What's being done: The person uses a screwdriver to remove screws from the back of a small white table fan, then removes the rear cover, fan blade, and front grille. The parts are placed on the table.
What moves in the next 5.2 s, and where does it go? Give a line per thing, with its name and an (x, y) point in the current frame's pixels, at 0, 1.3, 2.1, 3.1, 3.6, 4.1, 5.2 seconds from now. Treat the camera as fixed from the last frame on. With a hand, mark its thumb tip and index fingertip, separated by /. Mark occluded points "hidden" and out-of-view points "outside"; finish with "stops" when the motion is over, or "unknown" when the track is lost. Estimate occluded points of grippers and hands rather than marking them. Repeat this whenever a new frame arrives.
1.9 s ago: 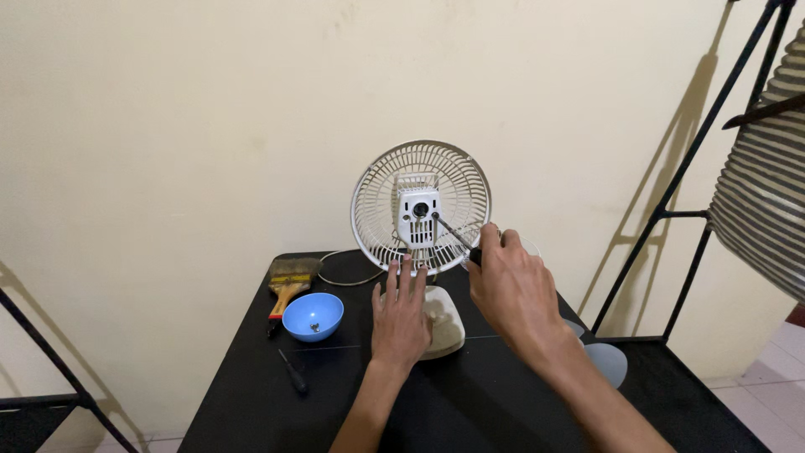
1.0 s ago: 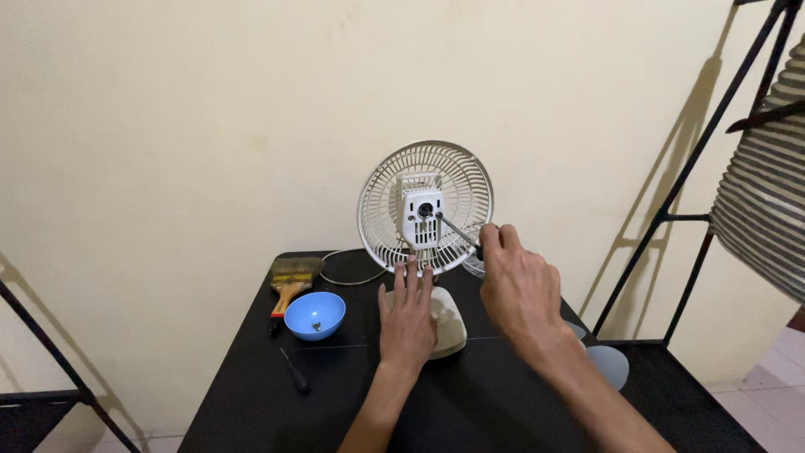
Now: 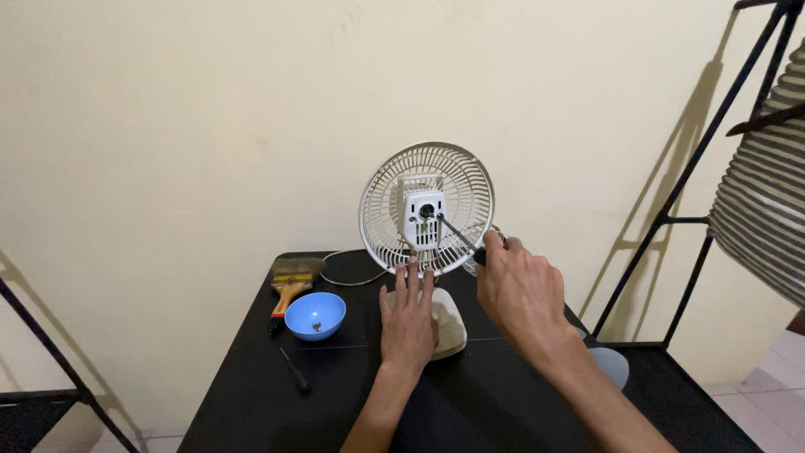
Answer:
right hand: (485, 268)/(496, 245) (479, 254)/(499, 291) (478, 262)/(502, 248) (490, 268)/(503, 243) (483, 258)/(502, 278) (480, 261)/(501, 255) (489, 259)/(509, 291)

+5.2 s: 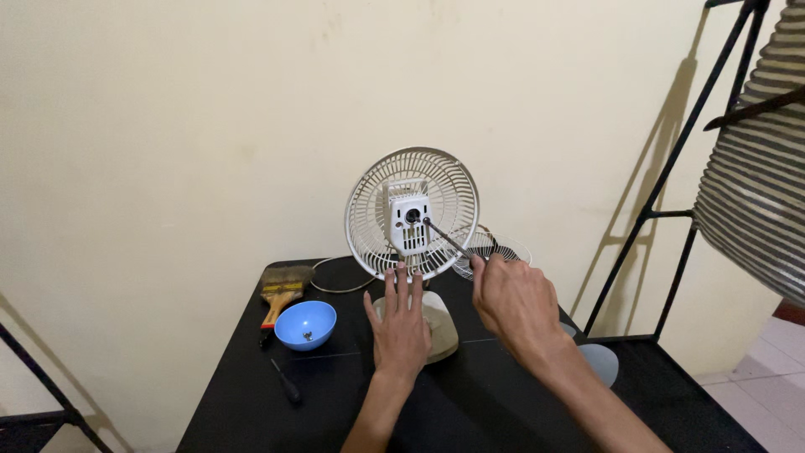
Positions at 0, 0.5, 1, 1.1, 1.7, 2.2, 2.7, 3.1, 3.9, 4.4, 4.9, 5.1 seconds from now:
right hand: (476, 261)/(497, 292) (468, 275)/(492, 256) (469, 269)/(490, 270) (471, 271)/(489, 252) (468, 265)/(491, 265) (475, 257)/(496, 282) (464, 268)/(484, 243) (471, 259)/(493, 270) (471, 268)/(488, 248) (468, 260)/(491, 278) stops

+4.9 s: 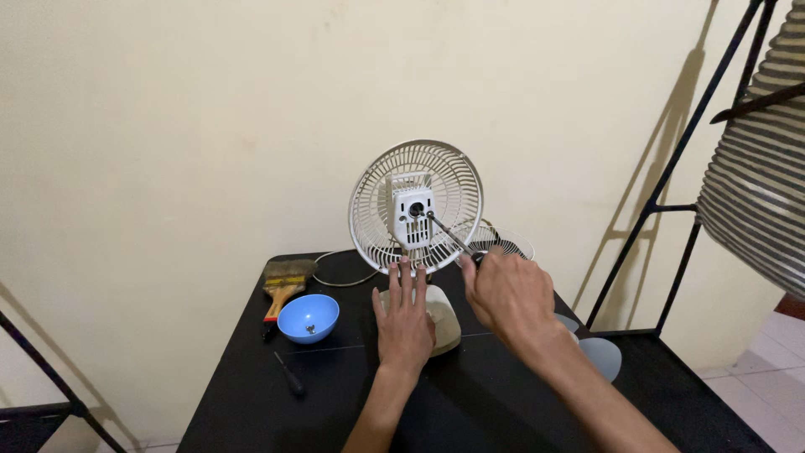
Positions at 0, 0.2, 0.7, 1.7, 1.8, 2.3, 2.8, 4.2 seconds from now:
long black-handled screwdriver: (469, 250) (468, 249) (467, 249) (474, 255) (478, 257) (491, 280) (462, 312) (426, 329)
small metal screw: (430, 214) (430, 214) (430, 215) (429, 215) (431, 216) (431, 236) (395, 277) hidden
left hand: (425, 318)/(419, 268) (426, 315)/(418, 267) (424, 315)/(417, 266) (428, 318)/(418, 267) (428, 317)/(419, 266) (430, 308)/(404, 260) (381, 269)/(401, 264) (342, 309)/(326, 312)
right hand: (466, 262)/(495, 284) (472, 261)/(497, 278) (468, 256)/(493, 279) (482, 272)/(504, 277) (486, 272)/(508, 279) (506, 294)/(520, 304) (483, 325)/(488, 329) (451, 341)/(445, 351)

